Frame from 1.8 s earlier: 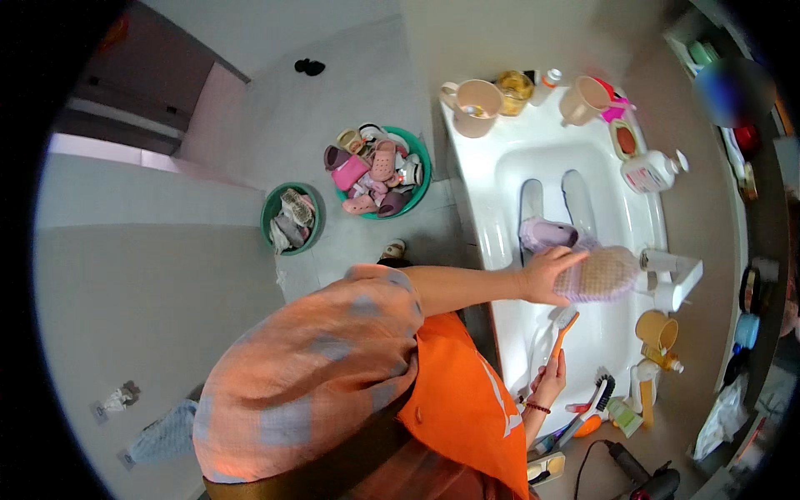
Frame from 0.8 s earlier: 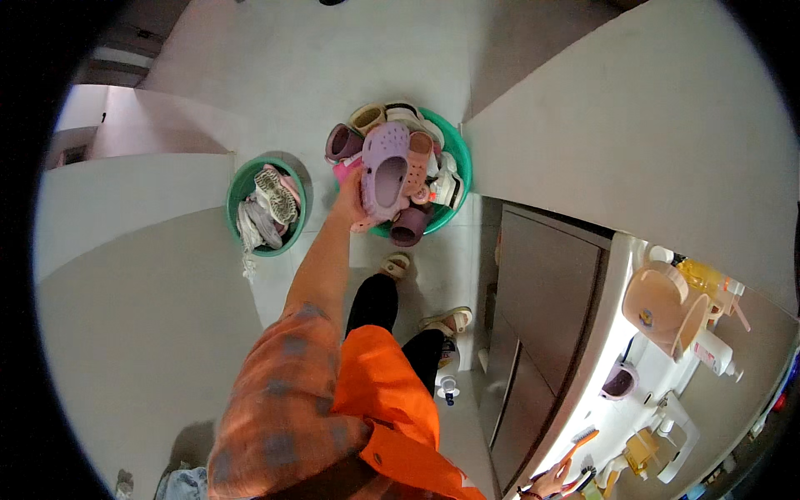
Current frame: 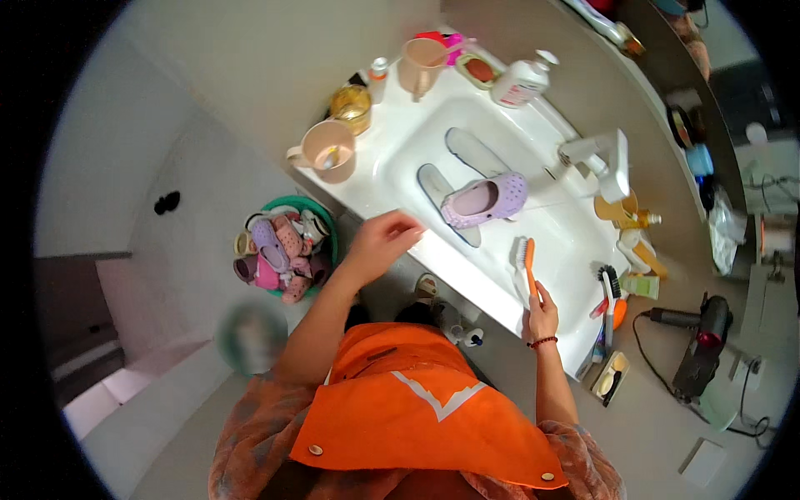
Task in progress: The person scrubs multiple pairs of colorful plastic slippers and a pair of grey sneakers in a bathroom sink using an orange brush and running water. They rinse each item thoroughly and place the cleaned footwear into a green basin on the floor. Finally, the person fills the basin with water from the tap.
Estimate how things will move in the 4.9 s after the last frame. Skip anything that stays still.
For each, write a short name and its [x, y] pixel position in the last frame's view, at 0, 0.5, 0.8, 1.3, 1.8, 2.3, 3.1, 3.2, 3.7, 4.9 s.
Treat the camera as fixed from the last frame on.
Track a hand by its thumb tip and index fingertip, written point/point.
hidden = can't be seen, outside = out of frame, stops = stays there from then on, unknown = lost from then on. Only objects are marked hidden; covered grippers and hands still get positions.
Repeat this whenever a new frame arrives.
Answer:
lilac clog: [485, 200] [494, 206] [490, 211] [487, 211] [487, 208] [498, 216] [500, 235] [500, 233] [498, 233] [508, 197]
orange scrub brush: [530, 267] [523, 237] [533, 229] [523, 237] [534, 210] [526, 210] [538, 243] [536, 240] [532, 271] [564, 237]
left hand: [413, 231]/[415, 230] [493, 210]/[488, 203] [497, 213]/[494, 207] [495, 214]/[492, 208] [491, 214]/[488, 205] [495, 230]/[497, 223] [500, 244]/[499, 234] [501, 242]/[499, 233] [498, 243]/[492, 230] [513, 225]/[514, 214]
right hand: [533, 295]/[536, 283] [531, 279]/[536, 257] [534, 260]/[536, 239] [517, 274]/[524, 251] [525, 248]/[532, 227] [527, 250]/[531, 224] [530, 284]/[538, 259] [531, 280]/[539, 256] [529, 304]/[537, 275] [563, 273]/[567, 256]

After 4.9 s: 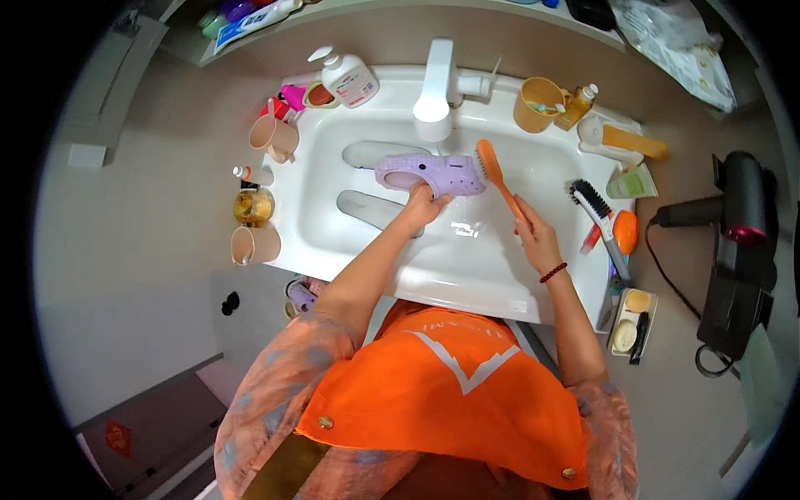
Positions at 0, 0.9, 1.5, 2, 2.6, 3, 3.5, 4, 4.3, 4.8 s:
lilac clog: [430, 174] [440, 194] [454, 192] [443, 186] [450, 170] [436, 175] [431, 174] [429, 196] [422, 185] [371, 162]
orange scrub brush: [500, 181] [452, 185] [503, 181] [519, 186] [443, 195] [481, 182] [450, 187] [508, 191] [509, 202] [483, 215]
left hand: [450, 196]/[450, 184] [456, 206]/[455, 201] [437, 177]/[429, 174] [420, 185]/[415, 186] [424, 173]/[436, 171] [418, 187]/[435, 186] [411, 191]/[428, 189] [402, 222]/[404, 185] [390, 219]/[391, 181] [357, 220]/[336, 196]
right hand: [518, 221]/[517, 199] [489, 202]/[481, 190] [533, 207]/[531, 193] [536, 225]/[538, 207] [477, 232]/[471, 207] [500, 223]/[496, 200] [477, 226]/[470, 200] [524, 220]/[523, 204] [523, 227]/[522, 213] [506, 239]/[503, 219]

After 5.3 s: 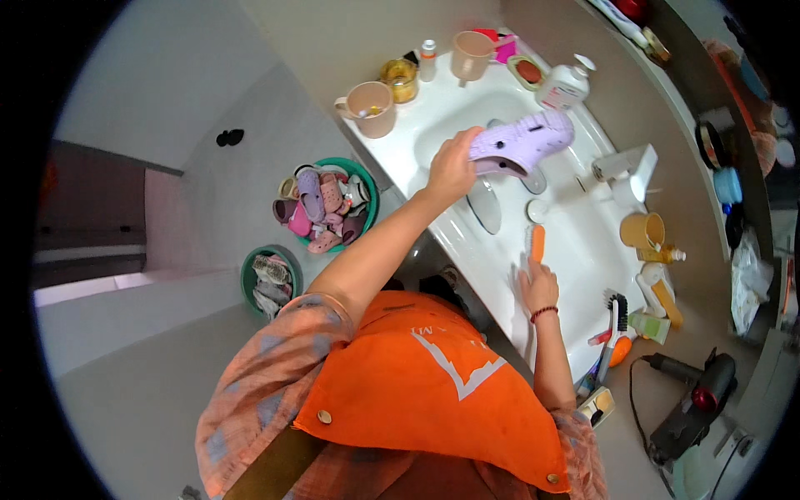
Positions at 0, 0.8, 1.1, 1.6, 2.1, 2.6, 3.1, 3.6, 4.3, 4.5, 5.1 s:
lilac clog: [521, 144] [255, 176] [292, 229] [318, 231] [321, 229] [316, 220] stops
orange scrub brush: [538, 250] hidden hidden hidden hidden [621, 271] stops
pair of grey and blue insoles: [500, 190] [500, 190] [495, 165] [499, 163] [503, 160] [508, 157] [524, 178] [565, 234] [584, 207] [595, 198] [584, 214]
left hand: [470, 158]/[481, 130] [259, 225]/[245, 199] [286, 250]/[285, 238] [313, 234]/[307, 222] [308, 232]/[299, 222] [322, 244]/[320, 239] [467, 184]/[468, 169] [535, 248]/[541, 243] [564, 185]/[565, 202] [572, 182]/[563, 205] [577, 199]/[562, 201]
right hand: [524, 272]/[532, 254] [497, 204]/[513, 195] [510, 211]/[520, 198] [526, 214]/[537, 209] [527, 225]/[538, 221] [531, 177]/[546, 174] [528, 187]/[529, 188] [594, 214]/[569, 202] [562, 191]/[554, 192] [575, 182]/[572, 198] [596, 198]/[573, 193]

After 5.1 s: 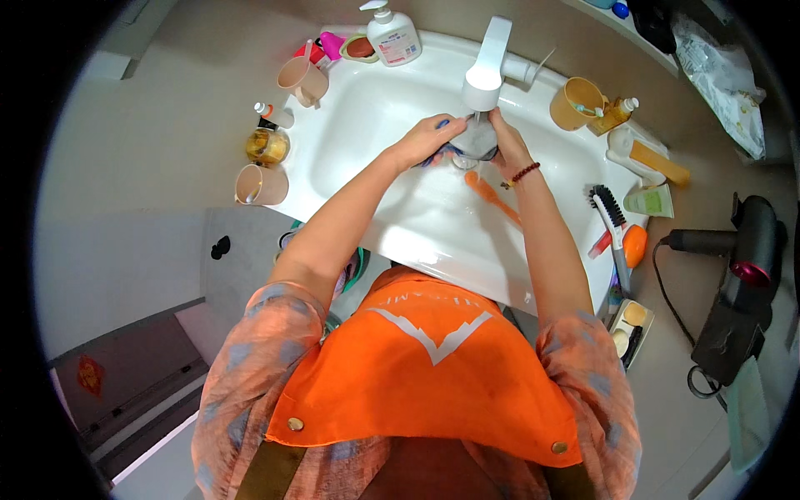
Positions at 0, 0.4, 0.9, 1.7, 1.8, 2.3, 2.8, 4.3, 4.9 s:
pair of grey and blue insoles: [466, 139] [454, 148] [446, 151] [478, 132] [481, 139] [462, 134] [457, 145] [466, 131] [465, 150]
left hand: [466, 125]/[462, 135] [432, 138]/[433, 145] [430, 119]/[456, 129] [461, 110]/[477, 117] [464, 112]/[480, 121] [428, 113]/[427, 111] [452, 124]/[468, 141] [485, 154]/[479, 154] [467, 160]/[470, 151]
right hand: [494, 107]/[475, 117] [514, 114]/[487, 117] [461, 159]/[454, 138] [501, 102]/[485, 120] [507, 105]/[494, 123] [490, 127]/[486, 117] [468, 166]/[471, 159] [450, 109]/[458, 108] [483, 119]/[472, 110]

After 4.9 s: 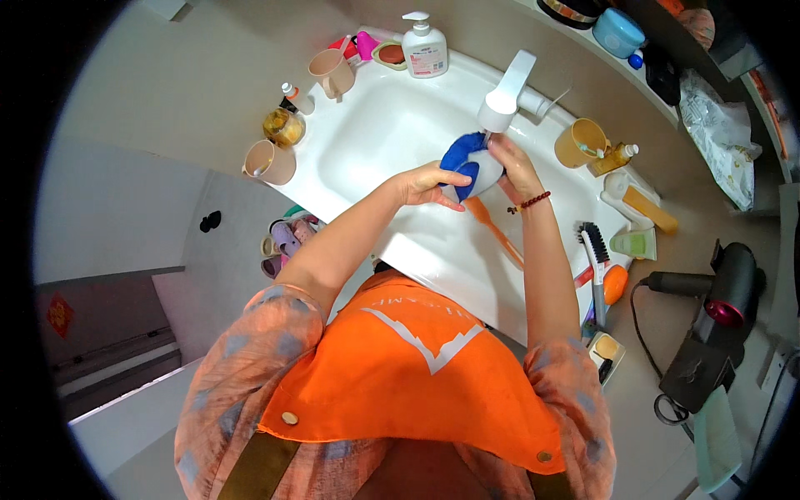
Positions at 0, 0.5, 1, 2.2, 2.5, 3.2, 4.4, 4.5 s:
pair of grey and blue insoles: [470, 167] [455, 160] [461, 148] [479, 168] [472, 175] [470, 156] [477, 196] [472, 194]
left hand: [470, 177]/[474, 170] [439, 137]/[451, 141] [430, 135]/[419, 140] [483, 172]/[497, 175] [487, 186]/[485, 183] [475, 177]/[464, 165] [479, 181]/[485, 202] [479, 185]/[482, 205]
right hand: [492, 142]/[483, 133] [480, 148]/[473, 143] [486, 137]/[484, 133] [504, 149]/[470, 133] [458, 145]/[474, 142] [465, 128]/[464, 134] [486, 158]/[464, 143] [473, 157]/[457, 143]

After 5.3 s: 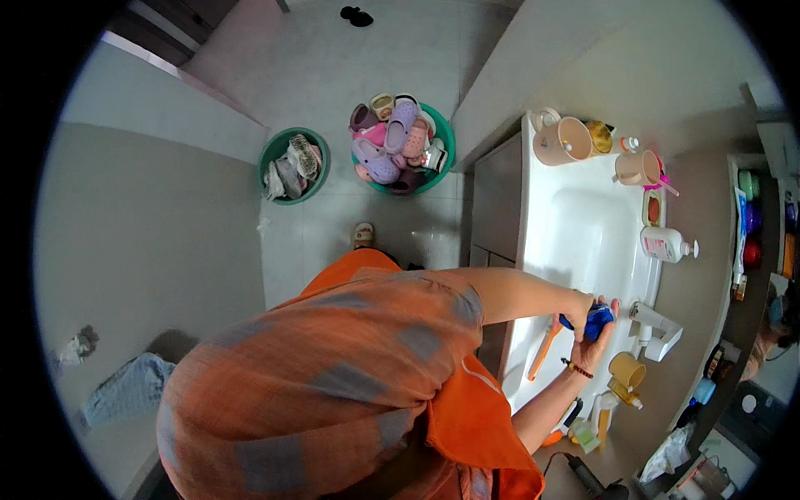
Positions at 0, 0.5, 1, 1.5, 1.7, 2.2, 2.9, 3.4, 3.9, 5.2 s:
pair of grey and blue insoles: [590, 320] [553, 229] [424, 158] [422, 174] [442, 195] [421, 173] hidden hidden hidden hidden
white sneaker: [274, 181] [274, 181] [274, 181] [274, 181] [274, 181] [274, 181] [278, 185] [280, 179] [284, 176] [276, 82]
white sneaker: [302, 156] [302, 156] [302, 156] [302, 156] [302, 156] [302, 156] [309, 162] [309, 165] [308, 164] [318, 109]
grey sneaker: [289, 177] [289, 177] [289, 177] [289, 177] [289, 177] [289, 177] [289, 177] [289, 177] [298, 172] [356, 47]
left hand: [579, 341]/[592, 308] [561, 208]/[556, 209] [403, 131]/[412, 146] [411, 171]/[413, 178] [377, 178]/[383, 185] [290, 195]/[282, 198] [283, 194]/[271, 195] [274, 188]/[284, 188] [278, 183]/[287, 188] [259, 107]/[296, 96]
right hand: [616, 323]/[614, 304] [567, 245]/[570, 237] [447, 161]/[450, 157] [429, 191]/[431, 175] [436, 206]/[437, 202] [423, 179]/[426, 184] [304, 164]/[315, 149] [306, 164]/[316, 155] [307, 169]/[319, 153] [308, 145]/[394, 100]

